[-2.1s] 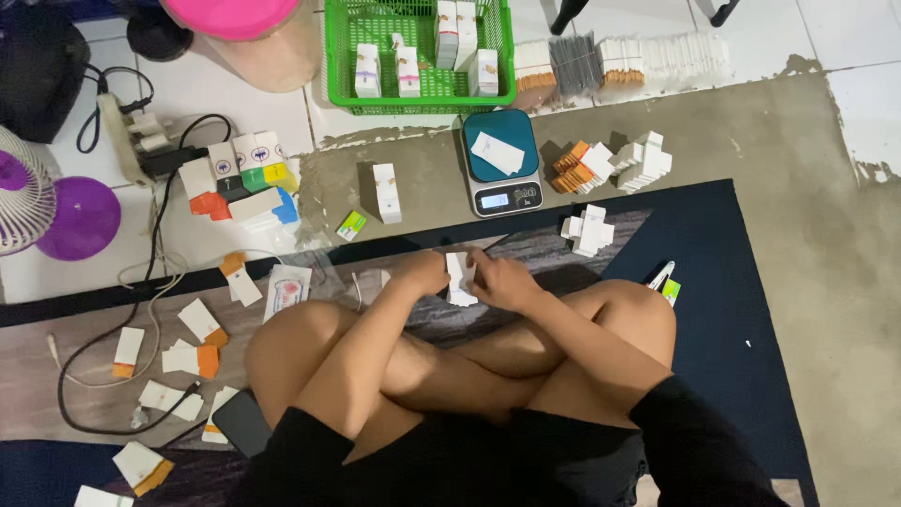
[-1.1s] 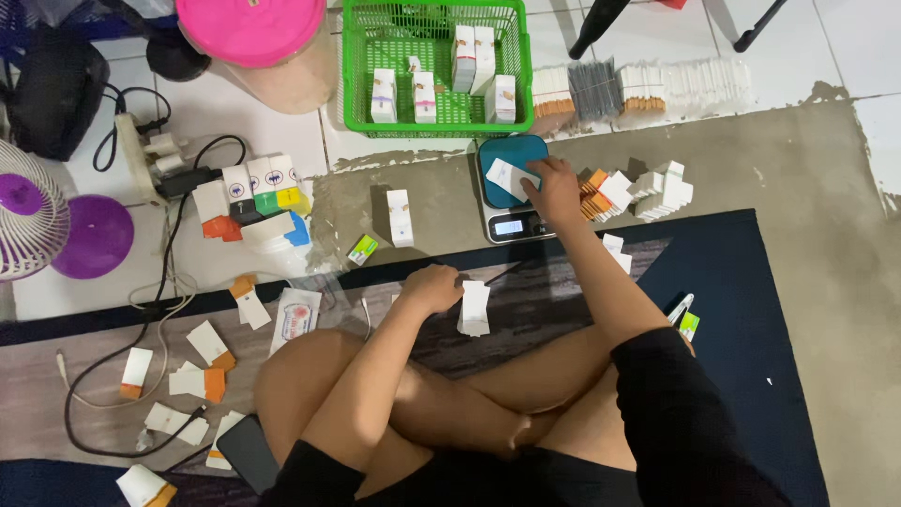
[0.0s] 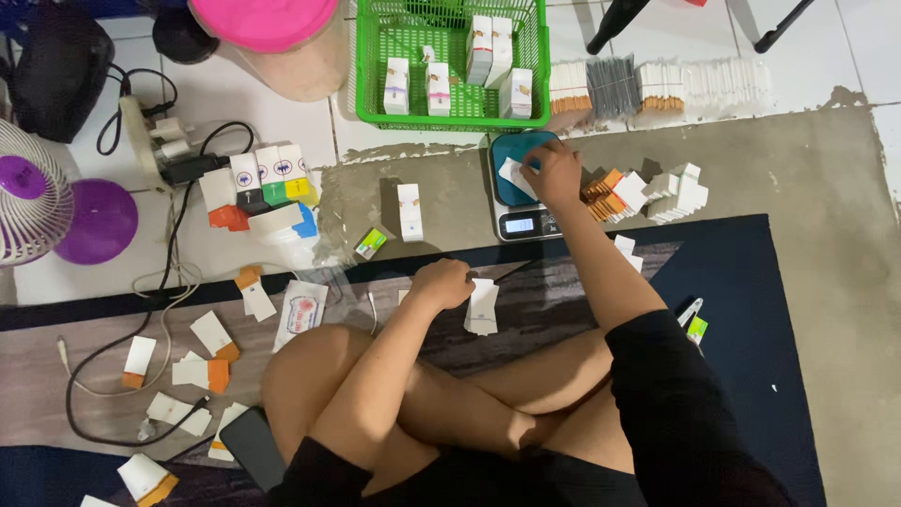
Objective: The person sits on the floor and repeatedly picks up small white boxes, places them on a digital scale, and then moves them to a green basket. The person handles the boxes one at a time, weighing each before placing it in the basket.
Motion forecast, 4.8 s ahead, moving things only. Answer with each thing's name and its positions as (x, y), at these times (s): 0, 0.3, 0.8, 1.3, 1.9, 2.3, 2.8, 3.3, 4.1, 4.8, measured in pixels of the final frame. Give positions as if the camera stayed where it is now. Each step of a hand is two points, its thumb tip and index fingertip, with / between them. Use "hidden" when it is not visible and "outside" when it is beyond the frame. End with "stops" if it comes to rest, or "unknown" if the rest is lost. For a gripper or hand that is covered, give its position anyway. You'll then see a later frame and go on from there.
white card: hidden (528, 176) (512, 284) (515, 281) (487, 303) (486, 305) (489, 305) (492, 304) (491, 304) (528, 197)
left hand: (471, 279)/(462, 275) (469, 276)/(461, 268) (499, 268)/(493, 260) (495, 288)/(473, 303) (478, 284)/(460, 274) (478, 287)/(462, 276) (485, 299)/(475, 299) (488, 298)/(480, 295) (494, 303)/(485, 294) (484, 252)/(470, 233)
right hand: (525, 167)/(527, 163) (534, 165)/(537, 163) (509, 272)/(509, 261) (524, 274)/(525, 274) (491, 298)/(494, 295) (487, 298)/(494, 293) (491, 297)/(498, 295) (498, 292)/(501, 288) (499, 292)/(502, 289) (548, 197)/(550, 198)

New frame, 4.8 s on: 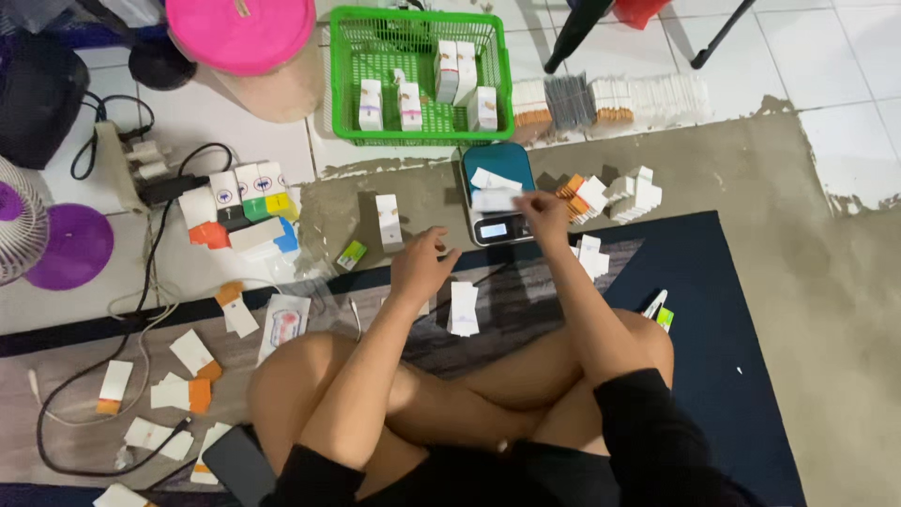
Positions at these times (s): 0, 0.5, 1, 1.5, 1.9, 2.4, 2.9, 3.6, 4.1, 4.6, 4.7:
bunch of white cards: (494, 180) (494, 180) (492, 186) (477, 204) (447, 264) (454, 273) stops
left hand: (458, 250)/(444, 234) (458, 250)/(453, 246) (453, 247)/(442, 235) (451, 246)/(441, 229) (448, 269)/(445, 261) (440, 278)/(439, 268) stops
right hand: (515, 201)/(517, 202) (524, 181)/(530, 172) (488, 202)/(502, 159) (480, 217)/(477, 192) (460, 266)/(460, 264) (472, 276)/(472, 268) (470, 280)/(467, 272) (469, 265)/(469, 267) (471, 266)/(468, 266) (472, 275)/(467, 269) (471, 277)/(467, 271)

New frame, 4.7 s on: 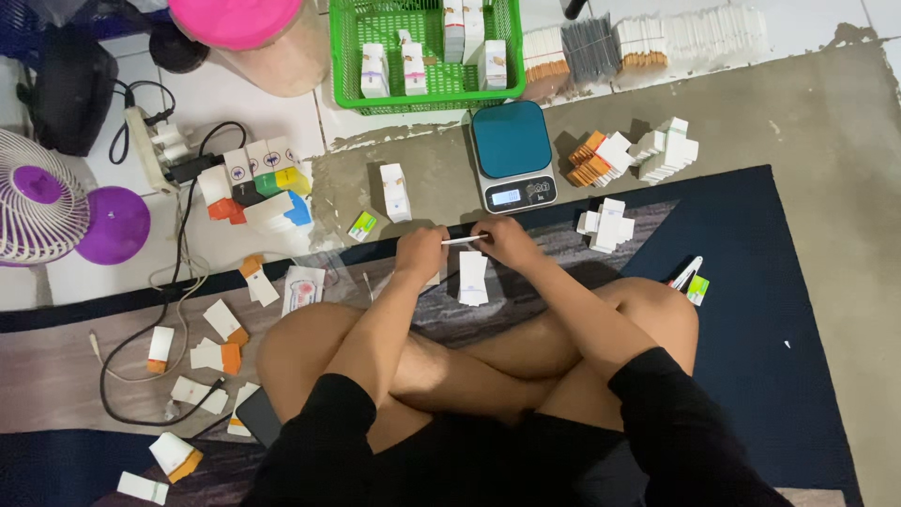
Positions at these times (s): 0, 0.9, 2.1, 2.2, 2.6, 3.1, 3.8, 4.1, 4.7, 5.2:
bunch of white cards: (463, 239) (471, 241) (609, 207) (612, 209) (605, 219) (606, 227) stops
left hand: (444, 244)/(444, 241) (473, 238)/(466, 239) (481, 227)/(469, 211) (485, 232)/(472, 214) (485, 231)/(472, 213) (471, 221)/(468, 216) (442, 284)/(440, 286) (448, 279)/(450, 280) (437, 276)/(436, 279) (434, 276)/(433, 279)
right hand: (478, 241)/(474, 235) (484, 256)/(492, 229) (632, 207)/(635, 202) (637, 211)/(638, 208) (628, 220)/(632, 219) (620, 216)/(618, 208) (489, 294)/(495, 280) (482, 300)/(489, 276) (467, 317)/(455, 248) (460, 306)/(465, 243)

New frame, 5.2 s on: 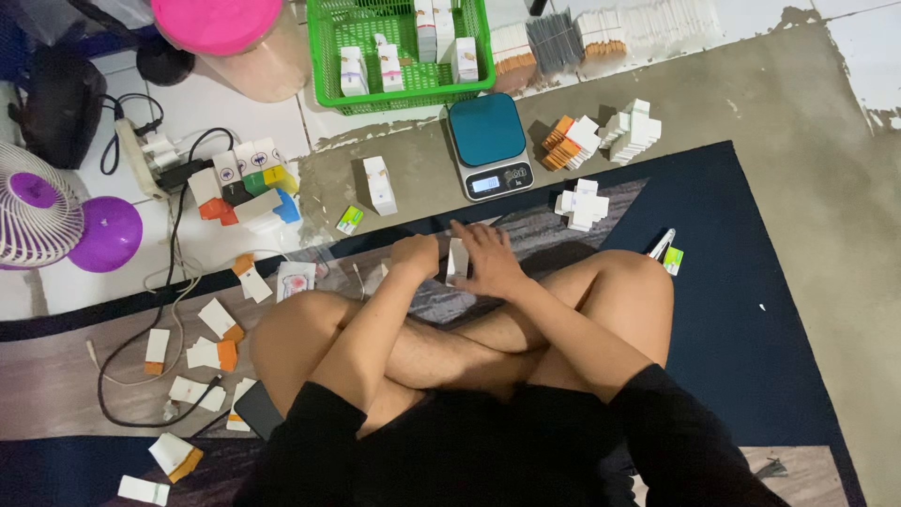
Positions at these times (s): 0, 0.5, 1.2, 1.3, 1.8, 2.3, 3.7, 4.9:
left hand: (426, 260)/(425, 263) (431, 254)/(424, 265) (431, 254)/(427, 262) (427, 255)/(424, 267) (425, 238)/(419, 255) (433, 234)/(421, 251) (432, 238)/(421, 256) (441, 239)/(430, 255)
right hand: (451, 284)/(452, 224) (464, 249)/(463, 237) (465, 250)/(465, 242) (470, 253)/(470, 246) (514, 153)/(524, 159) (470, 221)/(466, 215) (461, 248)/(460, 234) (505, 138)/(515, 120)

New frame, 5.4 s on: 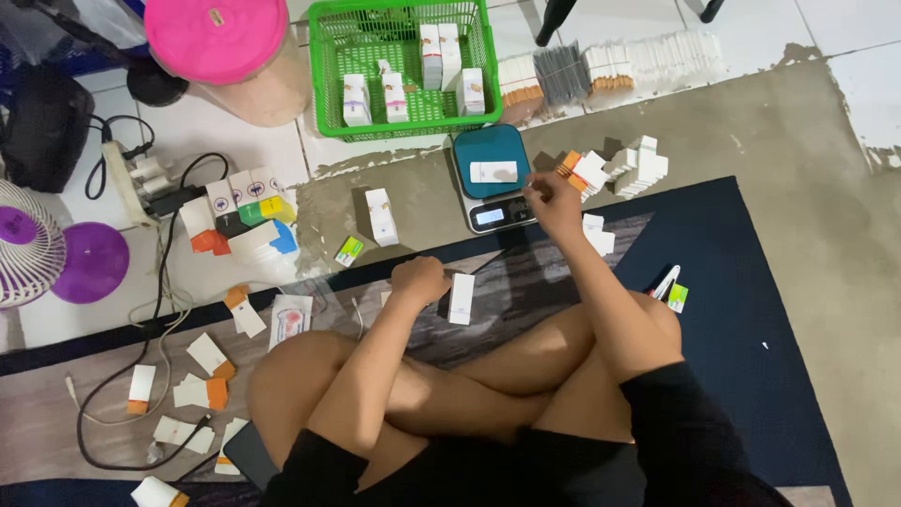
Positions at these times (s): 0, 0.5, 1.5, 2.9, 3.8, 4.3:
bunch of white cards: (494, 172) (494, 172) (484, 209) (448, 262) (479, 289) (587, 236)
left hand: (445, 274)/(432, 293) (462, 290)/(437, 301) (459, 266)/(442, 246) (432, 267)/(433, 266) (469, 278)/(472, 278) (470, 264)/(453, 234)
right hand: (528, 188)/(529, 179) (533, 204)/(531, 195) (488, 211)/(485, 204) (466, 264)/(463, 258) (493, 287)/(495, 283) (599, 245)/(600, 244)

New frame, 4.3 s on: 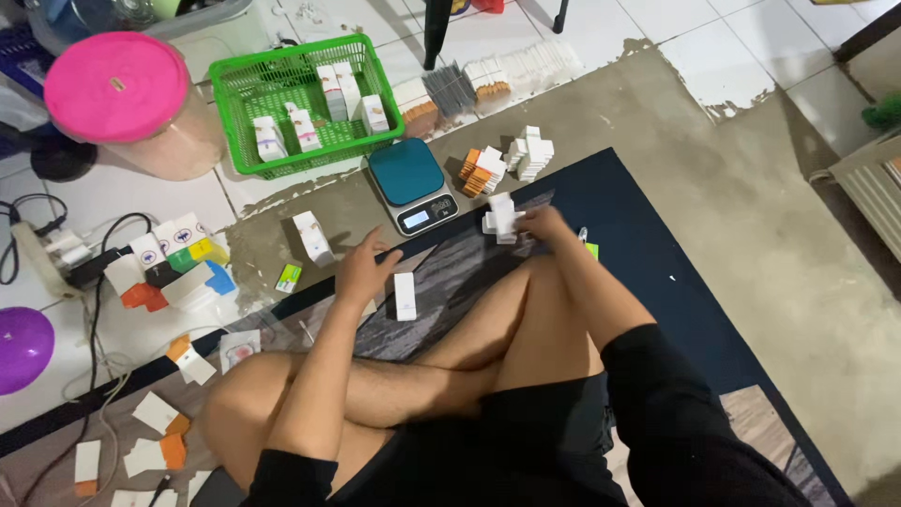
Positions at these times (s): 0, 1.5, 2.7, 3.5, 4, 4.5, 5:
bunch of white cards: hidden hidden (418, 190) (394, 178) stops
left hand: (399, 250)/(380, 230) (380, 259)/(377, 273) (360, 234)/(365, 233) (366, 235)/(369, 238) (364, 235)/(368, 239) (359, 228)/(364, 229) (361, 228)/(367, 229)
right hand: (516, 223)/(518, 223) (407, 282)/(405, 273) (439, 197)/(445, 200) (406, 279)/(405, 273) (407, 278)/(407, 276) (436, 176)/(437, 176) (407, 237)/(409, 237)

